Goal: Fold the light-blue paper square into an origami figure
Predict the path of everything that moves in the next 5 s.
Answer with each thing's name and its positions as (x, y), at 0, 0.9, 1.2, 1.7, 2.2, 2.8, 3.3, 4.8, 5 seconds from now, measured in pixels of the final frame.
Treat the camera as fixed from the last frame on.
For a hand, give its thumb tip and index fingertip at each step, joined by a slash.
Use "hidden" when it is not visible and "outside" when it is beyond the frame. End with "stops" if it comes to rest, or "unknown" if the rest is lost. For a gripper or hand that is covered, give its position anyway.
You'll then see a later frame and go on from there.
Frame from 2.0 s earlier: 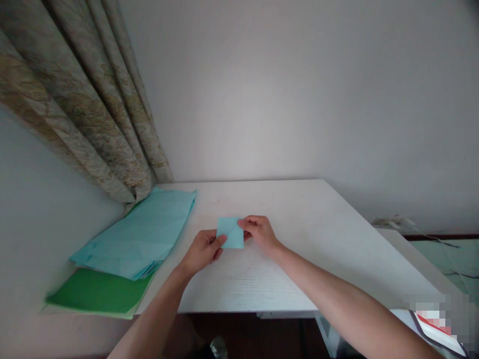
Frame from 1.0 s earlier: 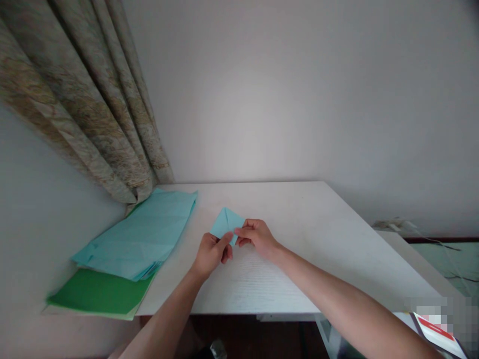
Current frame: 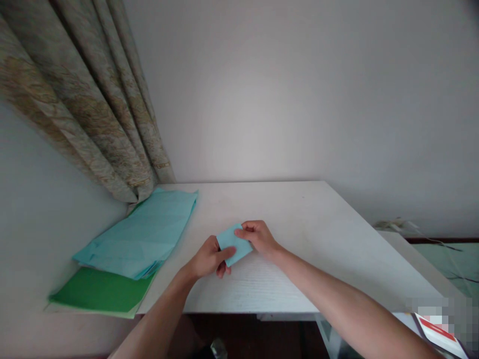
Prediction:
light-blue origami paper boat: (234, 244) (235, 239) (234, 246) (234, 237) (222, 221) (230, 225) (231, 227) (229, 232) (229, 231)
left hand: (237, 247)/(230, 266) (231, 230)/(228, 241) (231, 233)/(233, 240) (228, 226)/(230, 227) (197, 211)/(194, 216) (226, 226)/(222, 215) (226, 226)/(224, 222) (226, 226)/(221, 237) (224, 225)/(221, 237)
right hand: (235, 231)/(242, 238) (237, 228)/(243, 235) (234, 232)/(244, 242) (239, 223)/(244, 235) (247, 214)/(247, 218) (237, 227)/(237, 220) (238, 227)/(243, 231) (233, 234)/(241, 242) (230, 243)/(239, 253)

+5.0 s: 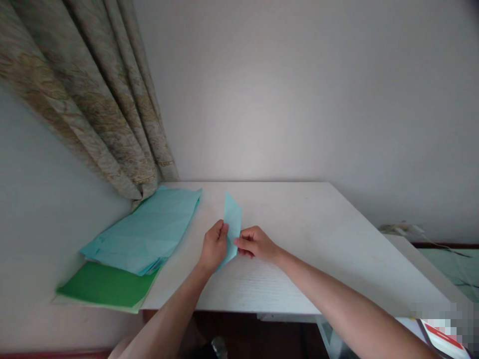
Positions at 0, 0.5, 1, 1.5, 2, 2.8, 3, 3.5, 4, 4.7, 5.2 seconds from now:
light-blue origami paper boat: (233, 230) (231, 231) (238, 240) (237, 250) (236, 261) (234, 264) (234, 267) (235, 263) (233, 261) (242, 251) (239, 249)
left hand: (228, 224)/(225, 236) (223, 222)/(224, 234) (235, 227)/(232, 242) (238, 230)/(234, 244) (242, 235)/(235, 247) (243, 238)/(236, 250) (244, 238)/(235, 251) (242, 234)/(241, 246) (235, 228)/(237, 239) (241, 235)/(242, 248) (237, 235)/(236, 249)
right hand: (234, 242)/(243, 252) (232, 248)/(241, 260) (237, 235)/(244, 250) (240, 229)/(247, 243) (244, 221)/(253, 233) (247, 217)/(248, 233) (244, 222)/(255, 238) (245, 221)/(251, 234) (240, 228)/(246, 240) (244, 220)/(248, 231) (242, 224)/(247, 233)

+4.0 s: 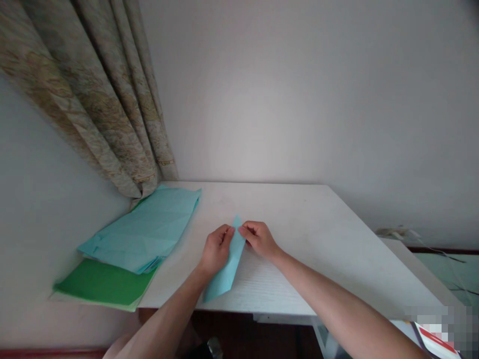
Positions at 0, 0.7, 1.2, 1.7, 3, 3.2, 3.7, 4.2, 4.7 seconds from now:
light-blue origami paper boat: (231, 261) (240, 252) (237, 249) (239, 250) (235, 241) (235, 240) (227, 223) (219, 220) (211, 216)
left hand: (234, 228)/(235, 239) (239, 235)/(240, 249) (236, 235)/(234, 250) (239, 235)/(239, 250) (234, 231)/(233, 242) (234, 230)/(233, 240) (235, 227)/(232, 235) (228, 222)/(226, 233) (219, 218)/(221, 231)
right hand: (238, 229)/(245, 240) (243, 221)/(246, 231) (240, 224)/(245, 233) (244, 219)/(249, 237) (231, 243)/(239, 252) (231, 242)/(238, 252) (236, 230)/(245, 240) (232, 241)/(232, 245) (234, 240)/(239, 245)

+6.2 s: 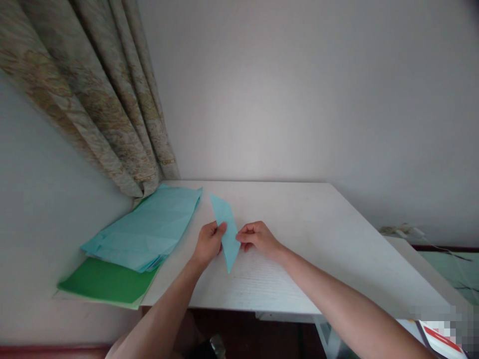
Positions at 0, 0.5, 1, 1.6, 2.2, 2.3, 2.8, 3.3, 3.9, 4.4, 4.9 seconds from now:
light-blue origami paper boat: (228, 231) (234, 245) (235, 254) (236, 238) (239, 234) (240, 232) (235, 230) (231, 219) (231, 216) (236, 215) (240, 221)
left hand: (230, 223)/(226, 237) (240, 234)/(236, 247) (242, 244)/(230, 258) (242, 239)/(249, 234) (237, 231)/(242, 227) (235, 230)/(240, 224) (231, 232)/(237, 228) (195, 210)/(219, 211) (192, 209)/(219, 211) (226, 218)/(225, 221) (234, 224)/(232, 223)
right hand: (235, 237)/(238, 240) (239, 228)/(243, 234) (240, 227)/(244, 232) (253, 210)/(255, 219) (251, 216)/(247, 210) (250, 218)/(246, 210) (250, 214)/(248, 218) (262, 204)/(254, 211) (249, 214)/(248, 213) (252, 211)/(253, 212) (243, 224)/(239, 222)

